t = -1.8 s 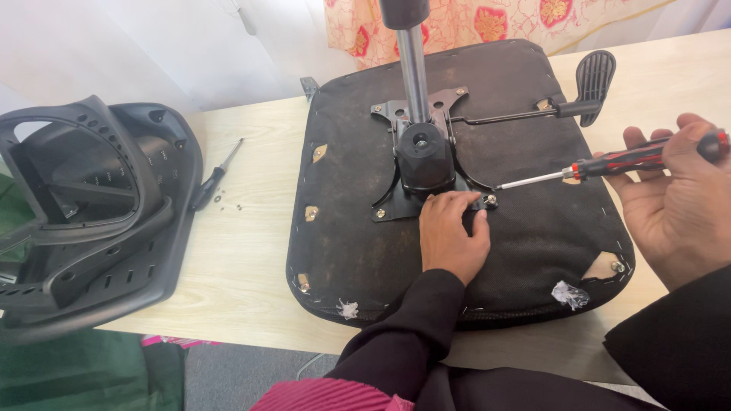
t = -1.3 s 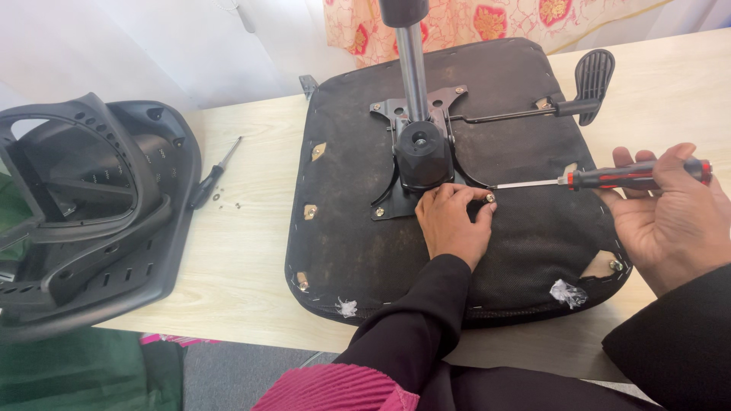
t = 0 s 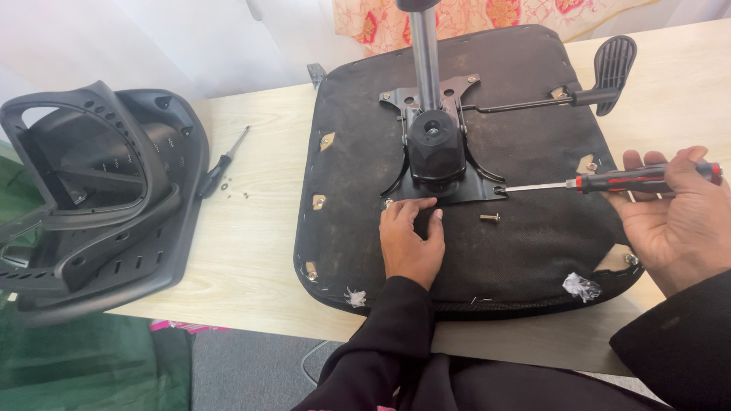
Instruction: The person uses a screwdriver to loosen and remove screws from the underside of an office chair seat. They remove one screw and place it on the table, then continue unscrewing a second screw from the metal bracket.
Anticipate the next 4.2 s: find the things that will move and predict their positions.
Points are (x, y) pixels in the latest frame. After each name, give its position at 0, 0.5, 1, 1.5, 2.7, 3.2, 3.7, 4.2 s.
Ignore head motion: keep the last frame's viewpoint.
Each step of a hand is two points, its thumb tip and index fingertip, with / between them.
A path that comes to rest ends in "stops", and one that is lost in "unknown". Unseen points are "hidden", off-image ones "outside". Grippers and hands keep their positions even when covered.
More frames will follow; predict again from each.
red and black screwdriver: (617, 182) (591, 175) (498, 169) (424, 171) (379, 154) (374, 151) (357, 149) (349, 151)
left hand: (439, 214)/(434, 205) (414, 218)/(419, 212) (382, 215)/(376, 200) stops
right hand: (686, 145)/(685, 155) (646, 138)/(648, 152) (523, 153)/(532, 138) (433, 163)/(445, 140) (375, 148)/(369, 118) (371, 144)/(366, 109) (363, 133)/(330, 104) (335, 141)/(318, 110)

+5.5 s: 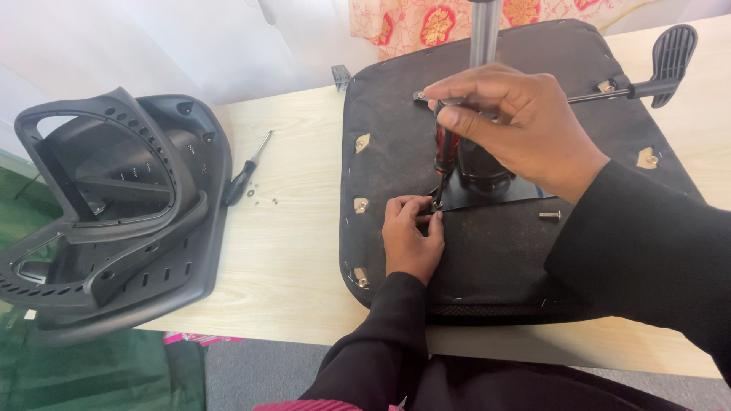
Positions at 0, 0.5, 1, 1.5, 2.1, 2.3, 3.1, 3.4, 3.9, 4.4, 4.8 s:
right hand: (446, 117)/(429, 94) (455, 113)/(443, 79) (441, 134)/(433, 106) (447, 124)/(432, 99) (451, 118)/(424, 99) (439, 128)/(427, 105) (449, 122)/(441, 95) (463, 110)/(441, 84) (454, 121)/(443, 94) (463, 116)/(442, 95) (458, 127)/(450, 100)

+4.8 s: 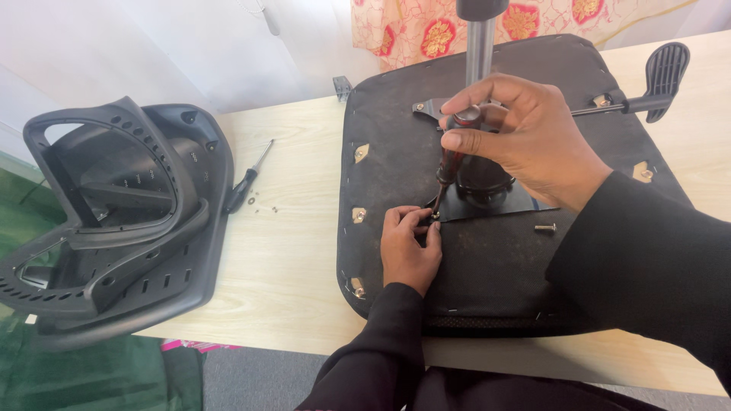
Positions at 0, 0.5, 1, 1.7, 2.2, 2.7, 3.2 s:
right hand: (453, 139)/(445, 112) (456, 127)/(440, 101) (461, 121)/(448, 90) (454, 132)/(430, 111) (460, 121)/(447, 97) (450, 130)/(439, 97) (454, 126)/(437, 98)

